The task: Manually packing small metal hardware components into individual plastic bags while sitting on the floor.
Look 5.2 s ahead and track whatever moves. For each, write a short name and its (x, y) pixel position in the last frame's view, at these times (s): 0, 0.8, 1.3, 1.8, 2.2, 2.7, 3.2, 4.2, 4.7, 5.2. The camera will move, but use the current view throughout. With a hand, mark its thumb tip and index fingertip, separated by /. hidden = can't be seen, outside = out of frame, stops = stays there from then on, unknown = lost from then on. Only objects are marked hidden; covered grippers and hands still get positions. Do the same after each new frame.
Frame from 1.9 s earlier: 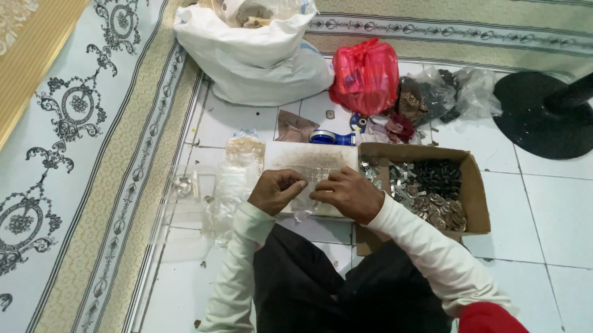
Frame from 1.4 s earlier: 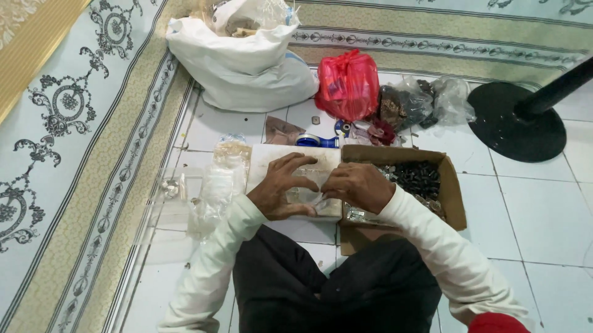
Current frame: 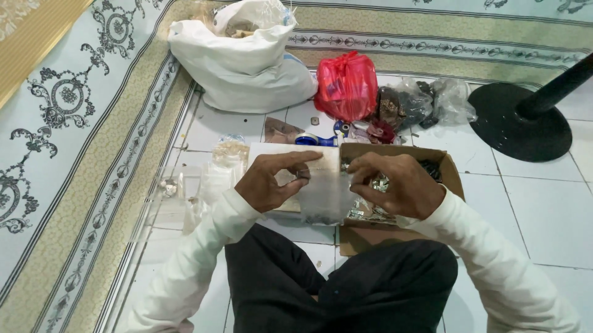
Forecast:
clear plastic bag of metal hardware: (325, 193) (307, 180) (306, 186) (305, 192) (305, 188) (308, 191) (306, 185) (305, 182) stops
left hand: (306, 180)/(321, 157) (293, 205)/(298, 200) (302, 184)/(306, 170) (299, 193)/(303, 177) (286, 217)/(294, 202) (295, 217)/(298, 212) (296, 210)/(291, 213) (296, 208)/(294, 205) (300, 209)/(296, 197) (296, 210)/(299, 201)
right hand: (354, 188)/(347, 172) (322, 204)/(317, 196) (311, 186)/(306, 168) (308, 191)/(308, 173) (319, 221)/(310, 203) (323, 219)/(316, 214) (320, 208)/(322, 212) (315, 208)/(315, 202) (310, 211)/(315, 192) (318, 208)/(313, 197)

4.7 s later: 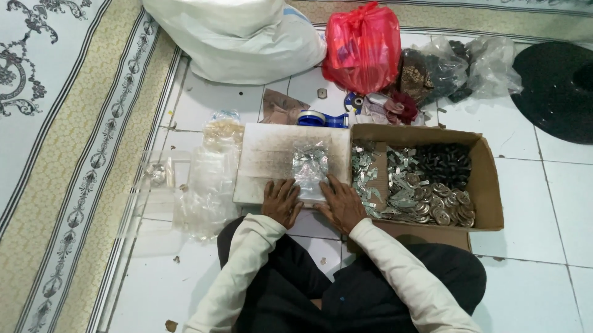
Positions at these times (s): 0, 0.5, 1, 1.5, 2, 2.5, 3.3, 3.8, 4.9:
left hand: (303, 203)/(299, 189) (299, 202)/(303, 192) (296, 195)/(300, 188) (300, 191)/(298, 185) (300, 195)/(302, 192) (298, 193)/(300, 184) (302, 193)/(301, 191) (301, 183)/(298, 176) (313, 196)/(323, 181)
right hand: (314, 206)/(321, 184) (324, 200)/(318, 188) (323, 195)/(325, 194) (324, 193)/(322, 187) (321, 197)/(321, 191) (323, 193)/(323, 189) (322, 196)/(321, 191) (326, 185)/(328, 183) (338, 178)/(331, 173)

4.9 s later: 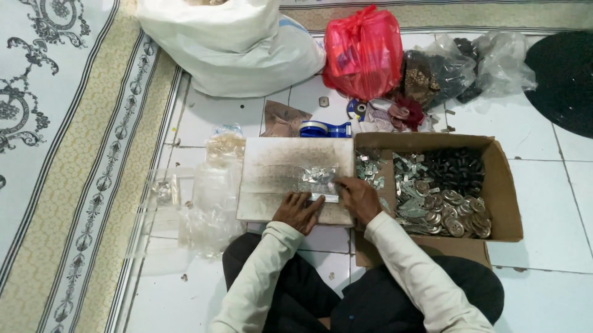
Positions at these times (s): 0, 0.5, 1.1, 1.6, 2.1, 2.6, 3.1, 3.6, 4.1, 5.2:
right hand: (341, 192)/(334, 187) (348, 127)/(344, 125) (343, 128)/(345, 129) (350, 132)/(358, 135) (349, 132)/(360, 128) (345, 128)/(359, 121) (365, 125)/(361, 120) (326, 179)/(321, 168) (324, 194)/(322, 183) (330, 189)/(337, 172)

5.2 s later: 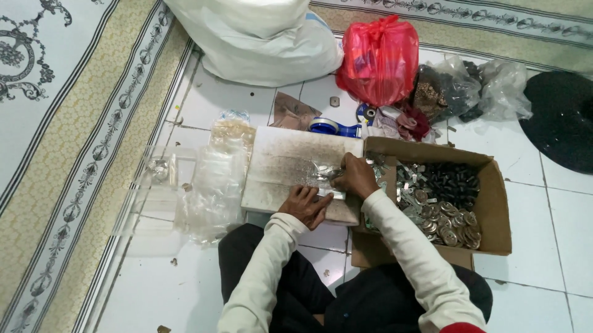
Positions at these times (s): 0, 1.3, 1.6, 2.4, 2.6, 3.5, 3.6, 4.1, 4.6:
clear plastic bag of metal hardware: (326, 179) (330, 188) (336, 184) (276, 178) (229, 182) (170, 166) (161, 165) stops
left hand: (323, 209)/(334, 194) (321, 184)/(315, 182) (323, 183)/(317, 178) (246, 177)/(245, 176) (204, 185)/(204, 184) (176, 173)/(177, 173) (204, 177)/(205, 176) (296, 200)/(295, 196) (380, 180)/(386, 176)
right hand: (335, 184)/(344, 168) (336, 202)/(337, 210) (337, 202)/(339, 211) (264, 185)/(271, 190) (220, 184)/(228, 186) (193, 178)/(195, 174) (205, 189)/(207, 184) (335, 202)/(334, 195) (391, 175)/(391, 164)

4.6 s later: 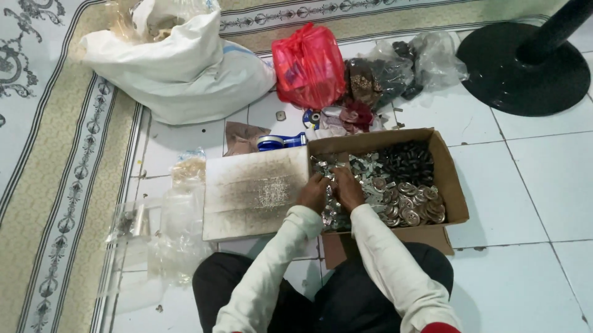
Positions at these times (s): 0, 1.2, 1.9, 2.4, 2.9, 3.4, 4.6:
left hand: (324, 188)/(328, 182) (324, 176)/(325, 160) (323, 176)/(325, 171) (322, 175)/(324, 170) (327, 175)/(325, 167) stops

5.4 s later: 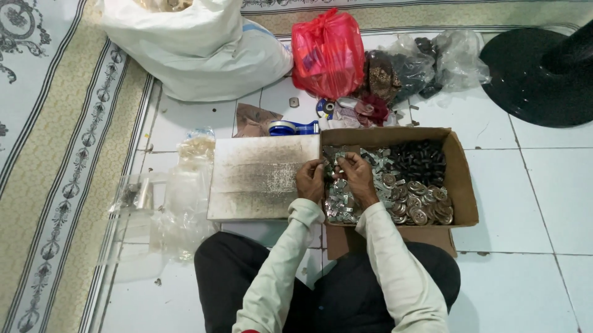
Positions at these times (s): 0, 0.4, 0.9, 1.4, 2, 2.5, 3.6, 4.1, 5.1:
bunch of small silver metal clips: (336, 162) (302, 176) (268, 166) (235, 156) stops
left hand: (320, 165)/(322, 161) (278, 174)/(275, 171) (237, 159)/(236, 156) (229, 161)/(228, 157) (234, 160)/(230, 157) (236, 160)/(231, 159) (337, 179)/(340, 164) (335, 173)/(342, 164) (343, 165)/(349, 160)
right hand: (340, 159)/(340, 158) (301, 177)/(307, 172) (240, 161)/(245, 156) (239, 153)/(244, 154) (247, 153)/(248, 148) (249, 159)/(250, 152) (352, 178)/(347, 174) (353, 179)/(348, 171) (343, 173)/(347, 175)

